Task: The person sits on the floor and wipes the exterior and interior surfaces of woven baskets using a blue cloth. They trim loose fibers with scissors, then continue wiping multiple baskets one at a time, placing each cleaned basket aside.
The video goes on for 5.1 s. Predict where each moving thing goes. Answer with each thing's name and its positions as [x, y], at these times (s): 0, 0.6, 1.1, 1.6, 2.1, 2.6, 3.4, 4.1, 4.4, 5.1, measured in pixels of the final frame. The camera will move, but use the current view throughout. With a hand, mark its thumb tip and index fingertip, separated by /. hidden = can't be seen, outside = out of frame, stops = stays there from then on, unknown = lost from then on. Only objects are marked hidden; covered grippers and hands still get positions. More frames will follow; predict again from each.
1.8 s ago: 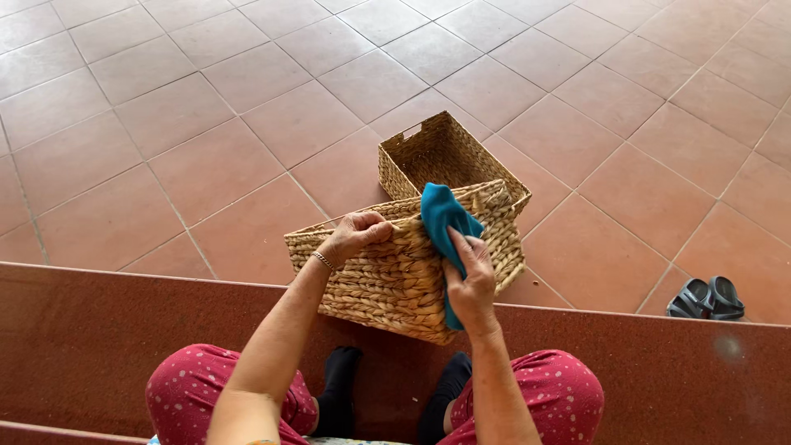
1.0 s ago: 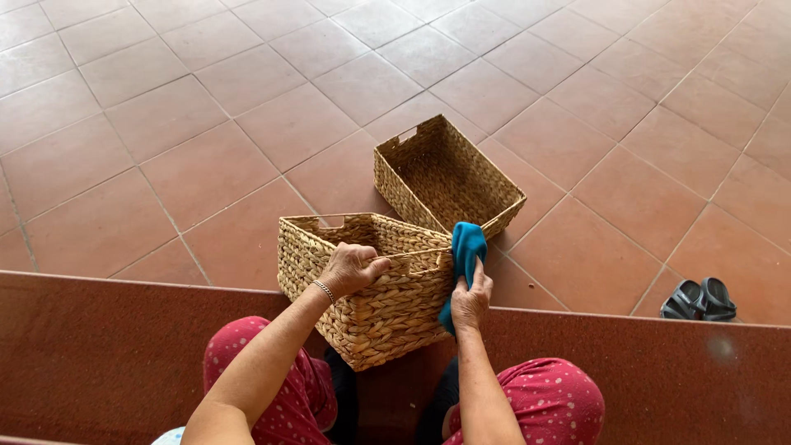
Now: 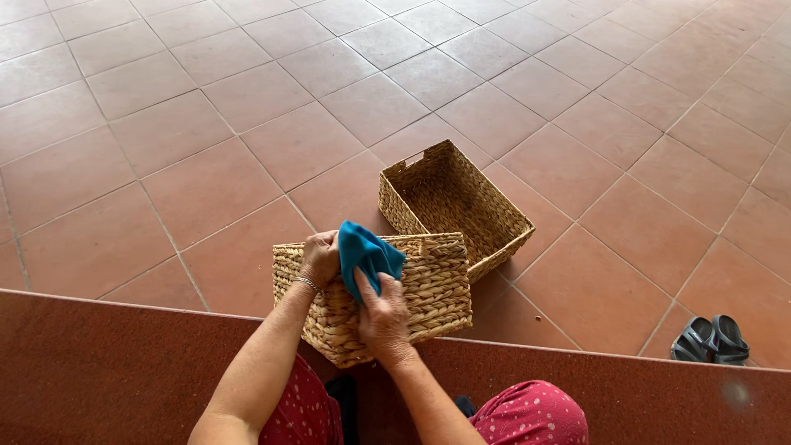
large woven basket: [373, 294] [365, 281] [364, 278] [374, 237] [377, 241] [376, 269] [364, 245] [362, 254] [362, 255] [363, 267]
blue cloth: [368, 258] [328, 287] [423, 262] [467, 248] [412, 238] [399, 236] [369, 319] [396, 302] [448, 276] [394, 306]
left hand: [344, 228]/[344, 244] [340, 226]/[336, 243] [335, 214]/[333, 230] [316, 178]/[316, 196] [321, 184]/[319, 201] [328, 239]/[345, 243] [365, 358]/[352, 306] [347, 325]/[339, 301] [364, 332]/[355, 318] [343, 325]/[339, 321]
right hand: [378, 298]/[369, 270] [347, 321]/[330, 294] [417, 301]/[418, 267] [449, 270]/[461, 241] [425, 279]/[418, 250] [399, 281]/[398, 254] [391, 348]/[372, 328] [415, 322]/[394, 307] [461, 295]/[443, 276] [421, 318]/[397, 301]

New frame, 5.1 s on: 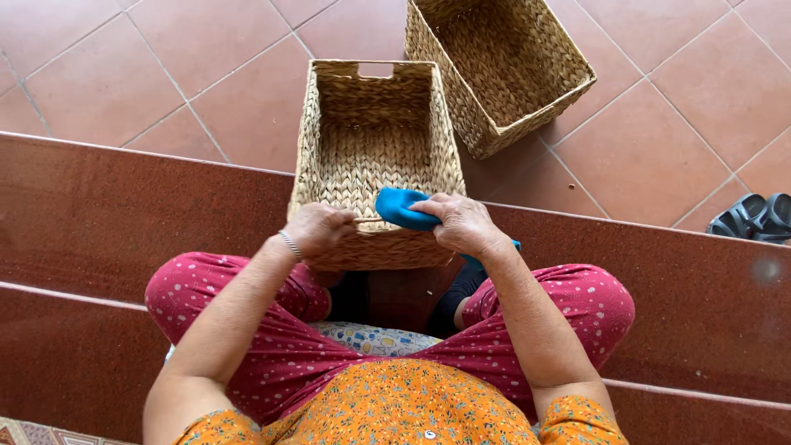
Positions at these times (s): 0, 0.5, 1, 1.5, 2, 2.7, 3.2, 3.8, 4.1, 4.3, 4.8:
large woven basket: [376, 163] [358, 162] [355, 149] [354, 153] [336, 152] [338, 151] [332, 145] [336, 172] [347, 176] [350, 170] [352, 164]
blue cloth: [410, 210] [429, 164] [400, 199] [381, 189] [401, 175] [436, 179] [445, 152] [431, 179] [393, 200] [386, 208] [409, 188]
left hand: [354, 227]/[350, 222] [341, 221]/[334, 191] [402, 259]/[387, 238] [295, 255]/[298, 245] [287, 254]/[283, 249] [302, 246]/[297, 245] [383, 202]/[381, 188] [401, 213]/[399, 213] [387, 210]/[394, 202] [393, 205]/[374, 185] [407, 222]/[411, 182]
right hand: [440, 224]/[414, 205] [445, 186]/[437, 155] [423, 227]/[397, 208] [421, 210]/[400, 187] [402, 207]/[391, 182] [427, 213]/[420, 183] [449, 181]/[448, 151] [437, 204]/[432, 177] [397, 221]/[394, 191] [387, 221]/[386, 191] [443, 190]/[440, 173]

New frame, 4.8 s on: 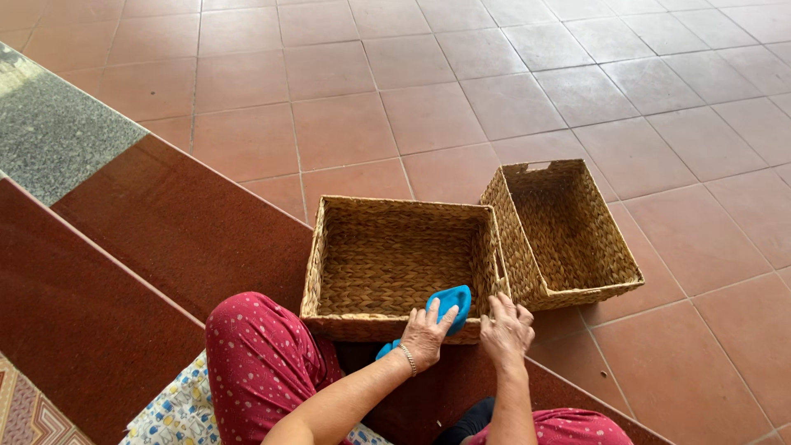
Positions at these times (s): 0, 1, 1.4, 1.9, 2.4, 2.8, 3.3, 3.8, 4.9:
large woven basket: [405, 267] [405, 256] [401, 243] [405, 246] [394, 250] [400, 253] [396, 244] [397, 247] [396, 263]
blue cloth: [447, 308] [415, 314] [294, 242] [303, 193] [457, 191] [379, 184] [425, 171] [514, 295] [339, 317]
left hand: [434, 337]/[452, 304] [401, 335]/[419, 317] [300, 274]/[301, 248] [301, 209]/[302, 195] [457, 209]/[462, 202] [370, 200]/[379, 192] [418, 184]/[427, 176] [496, 308]/[502, 305] [357, 306]/[353, 298]
right hand: [477, 322]/[479, 306] [476, 328]/[477, 315] [408, 334]/[420, 302] [404, 335]/[410, 305] [395, 334]/[402, 312] [397, 334]/[404, 312] [393, 324]/[401, 304] [393, 323]/[401, 304] [446, 335]/[449, 312]

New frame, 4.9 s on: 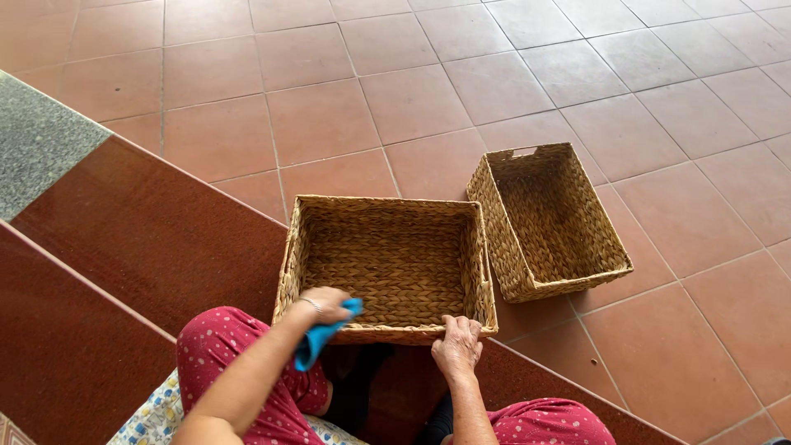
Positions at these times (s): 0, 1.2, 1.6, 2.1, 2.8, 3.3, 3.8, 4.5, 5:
large woven basket: [387, 268] [387, 267] [384, 265] [391, 264] [401, 278] [403, 278] [403, 270] [409, 240] [409, 242]
blue cloth: [329, 329] [367, 330] [432, 323] [412, 315] [388, 300] [440, 289] [468, 279] [429, 282] [428, 284]
left hand: [347, 316]/[344, 308] [380, 306]/[377, 305] [424, 332]/[423, 297] [321, 318]/[312, 315] [370, 319]/[366, 309] [372, 322]/[369, 318] [373, 318]/[370, 313] [368, 321]/[365, 311] [366, 317]/[363, 312]
right hand: [442, 343]/[444, 319] [457, 328]/[460, 295] [424, 314]/[455, 289] [422, 327]/[402, 302] [388, 330]/[374, 301] [442, 313]/[428, 278] [473, 304]/[457, 272] [438, 300]/[415, 286] [433, 313]/[413, 284]

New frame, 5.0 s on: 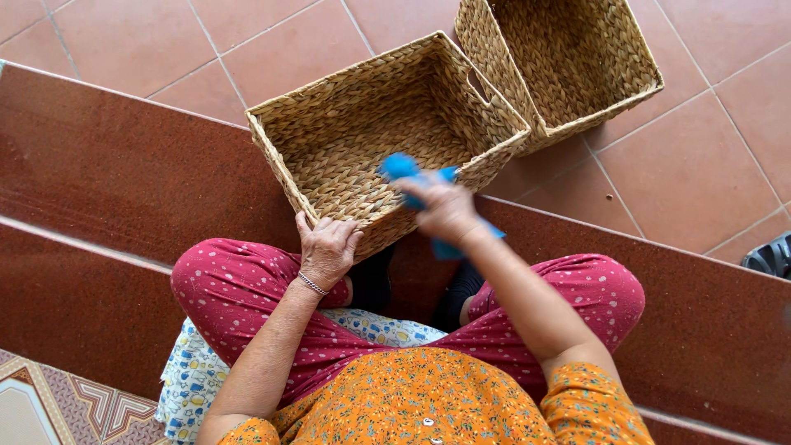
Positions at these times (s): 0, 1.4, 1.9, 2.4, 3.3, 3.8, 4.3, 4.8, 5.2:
large woven basket: [383, 141] [382, 140] [387, 138] [398, 143] [413, 125] [409, 131] [406, 143] [405, 141] [479, 132]
blue cloth: [415, 183] [476, 149] [372, 213] [526, 145] [476, 107] [380, 131] [512, 154] [518, 153] [610, 140]
left hand: [358, 234]/[353, 229] [359, 245]/[341, 206] [361, 240]/[348, 227] [404, 148]/[386, 161] [384, 63]/[376, 83] [341, 73]/[335, 87] [318, 93]/[299, 90] [312, 137]/[292, 130] [380, 157]/[362, 131]
right hand: [427, 212]/[398, 187] [482, 180]/[458, 150] [388, 240]/[356, 224] [519, 161]/[535, 114] [480, 133]/[483, 104] [388, 171]/[378, 143] [513, 150]/[541, 128] [514, 147]/[544, 130] [602, 136]/[651, 110]

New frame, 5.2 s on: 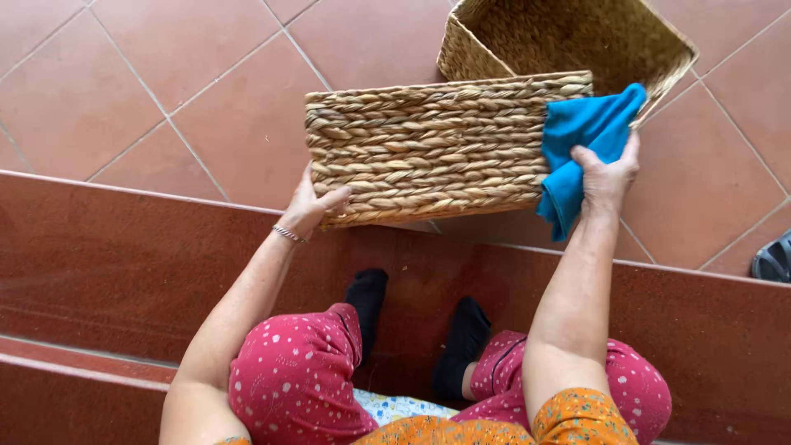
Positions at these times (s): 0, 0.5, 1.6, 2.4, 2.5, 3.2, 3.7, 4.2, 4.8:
large woven basket: [445, 148] [446, 144] [451, 137] [449, 136] [449, 136] [448, 138] [445, 138] [451, 134] [452, 134]
blue cloth: [581, 146] [446, 139] [342, 142] [339, 145] [334, 151] [334, 136] [582, 134] [352, 166] [402, 139]
left hand: [343, 185]/[322, 154] [350, 180]/[325, 149] [359, 198]/[329, 155] [360, 197]/[320, 153] [362, 198]/[323, 152] [362, 205]/[324, 155] stops
right hand: [573, 143]/[621, 113] [426, 170]/[424, 144] [366, 178]/[338, 148] [364, 177]/[343, 144] [363, 178]/[340, 155] [359, 172]/[337, 140] [560, 151]/[585, 118] [382, 192]/[356, 173] [409, 178]/[395, 143]

